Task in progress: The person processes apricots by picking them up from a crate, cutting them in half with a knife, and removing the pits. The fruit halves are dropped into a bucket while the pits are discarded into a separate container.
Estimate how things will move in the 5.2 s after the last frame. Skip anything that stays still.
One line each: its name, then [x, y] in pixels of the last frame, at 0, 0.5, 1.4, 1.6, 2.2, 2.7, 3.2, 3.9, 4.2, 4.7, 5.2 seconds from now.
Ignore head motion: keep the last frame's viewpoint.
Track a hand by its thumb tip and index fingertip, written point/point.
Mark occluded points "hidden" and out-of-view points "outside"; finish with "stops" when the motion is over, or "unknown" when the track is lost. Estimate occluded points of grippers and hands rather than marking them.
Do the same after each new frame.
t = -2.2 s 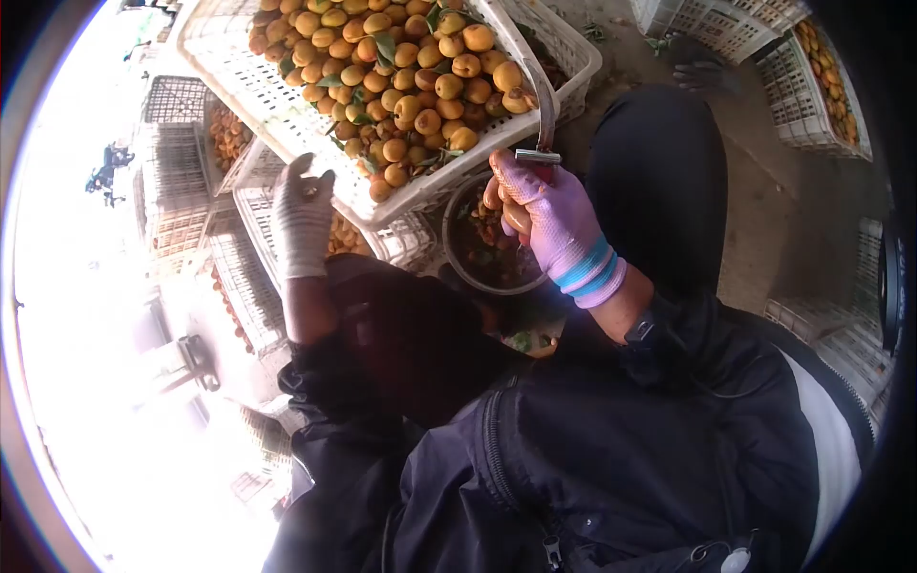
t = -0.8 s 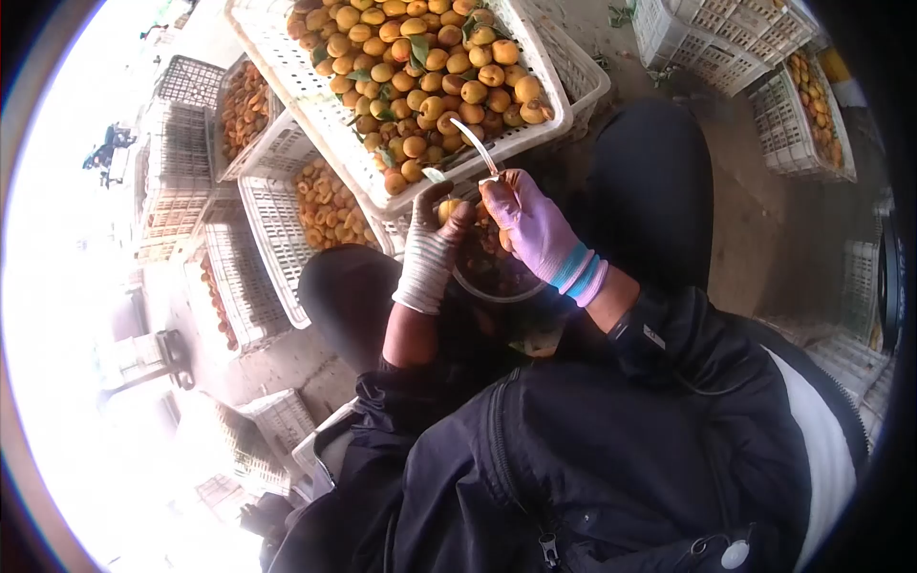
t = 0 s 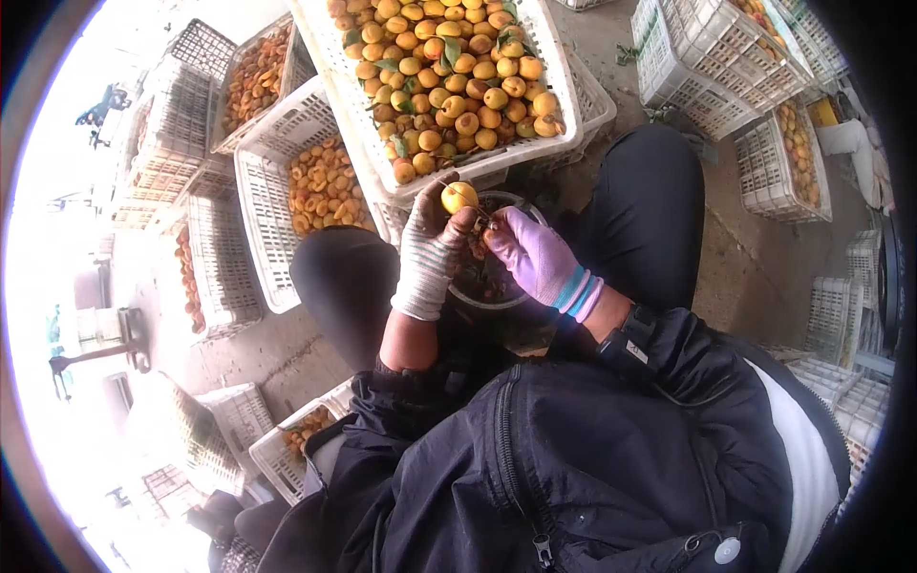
curved-blade knife with red handle: [487, 216] [490, 217] [483, 220] [483, 219] [471, 225] [459, 227] [503, 168] [459, 204] [506, 166] [531, 132] [540, 169]
yellow-orange apricot: [458, 198] [463, 201] [451, 198] [453, 196] [434, 197] [409, 200] [482, 202] [470, 220] [473, 208] [470, 219] [489, 223]
left hand: [476, 199]/[455, 167] [474, 201]/[461, 173] [443, 191]/[449, 175] [474, 194]/[449, 160] [399, 191]/[453, 178] [374, 197]/[423, 177] [491, 203]/[481, 177] [455, 197]/[478, 194] [426, 189]/[465, 183] [435, 188]/[481, 183] [460, 186]/[497, 191]
right hand: [490, 228]/[496, 221] [501, 231]/[505, 219] [491, 235]/[496, 224] [489, 228]/[500, 223] [487, 238]/[491, 218] [489, 245]/[494, 227] [491, 182]/[489, 185] [467, 215]/[486, 207] [501, 175]/[489, 187] [513, 135]/[505, 142] [487, 154]/[491, 166]

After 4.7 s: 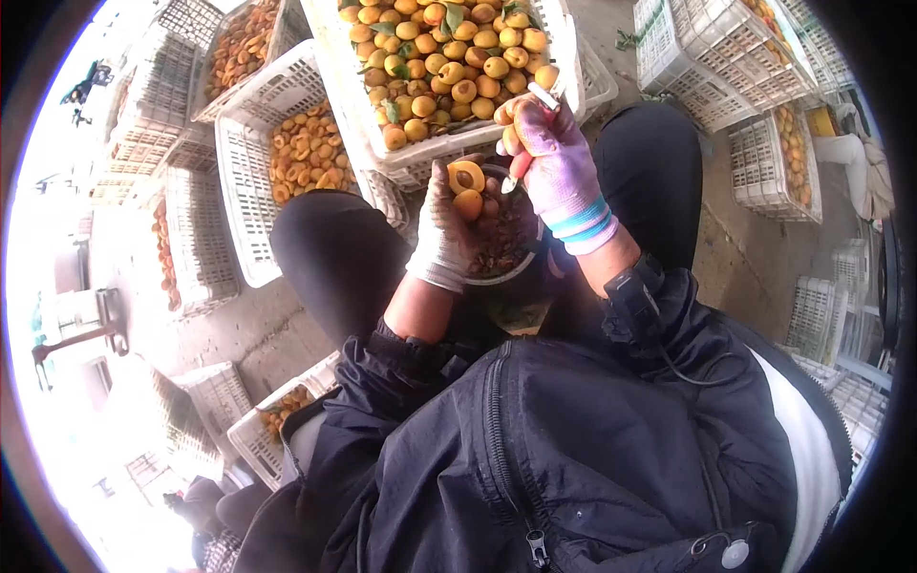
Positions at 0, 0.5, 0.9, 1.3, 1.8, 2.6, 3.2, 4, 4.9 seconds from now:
curved-blade knife with red handle: [543, 97] [554, 135] [562, 119] [566, 109] [515, 144] [516, 159] [589, 136] [493, 166] [478, 180]
yellow-orange apricot: [466, 188] [487, 192] [481, 192] [481, 194] [475, 161] hidden hidden hidden hidden
yellow-orange apricot: [546, 76] [546, 76] [546, 76] [546, 76] [546, 76] [546, 76] [544, 70] [446, 160] [451, 159]
left hand: [430, 153]/[478, 151] [459, 151]/[497, 159] [454, 161]/[486, 166] [453, 158]/[500, 170] [474, 155]/[473, 135] [376, 89]/[366, 68] [559, 85]/[545, 58] [446, 153]/[435, 126] [468, 159]/[446, 130]
right hand: [525, 98]/[514, 105] [498, 114]/[500, 128] [505, 106]/[508, 130] [552, 82]/[556, 125] [484, 154]/[496, 149] [501, 168]/[509, 166] [569, 128]/[558, 132] [501, 180]/[501, 180] [480, 187]/[494, 182]

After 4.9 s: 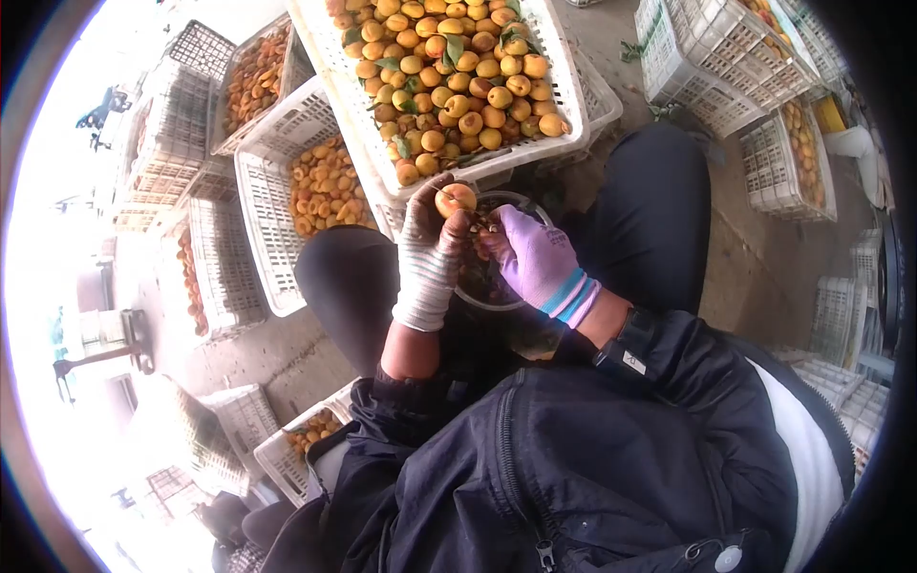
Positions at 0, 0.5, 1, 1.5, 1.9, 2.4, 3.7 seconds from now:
curved-blade knife with red handle: [483, 219] [494, 221] [488, 221] [481, 222] [479, 225] [474, 229] [511, 181]
left hand: [470, 202]/[450, 171] [458, 196]/[464, 170] [468, 193]/[453, 166] [474, 202]/[444, 166] [427, 193]/[461, 175] [419, 197]/[450, 178] [508, 208]/[490, 177]
right hand: [484, 226]/[498, 220] [497, 227]/[510, 221] [497, 231]/[505, 224] [494, 232]/[505, 227] [492, 237]/[503, 227] [489, 242]/[497, 228] [500, 186]/[498, 196]

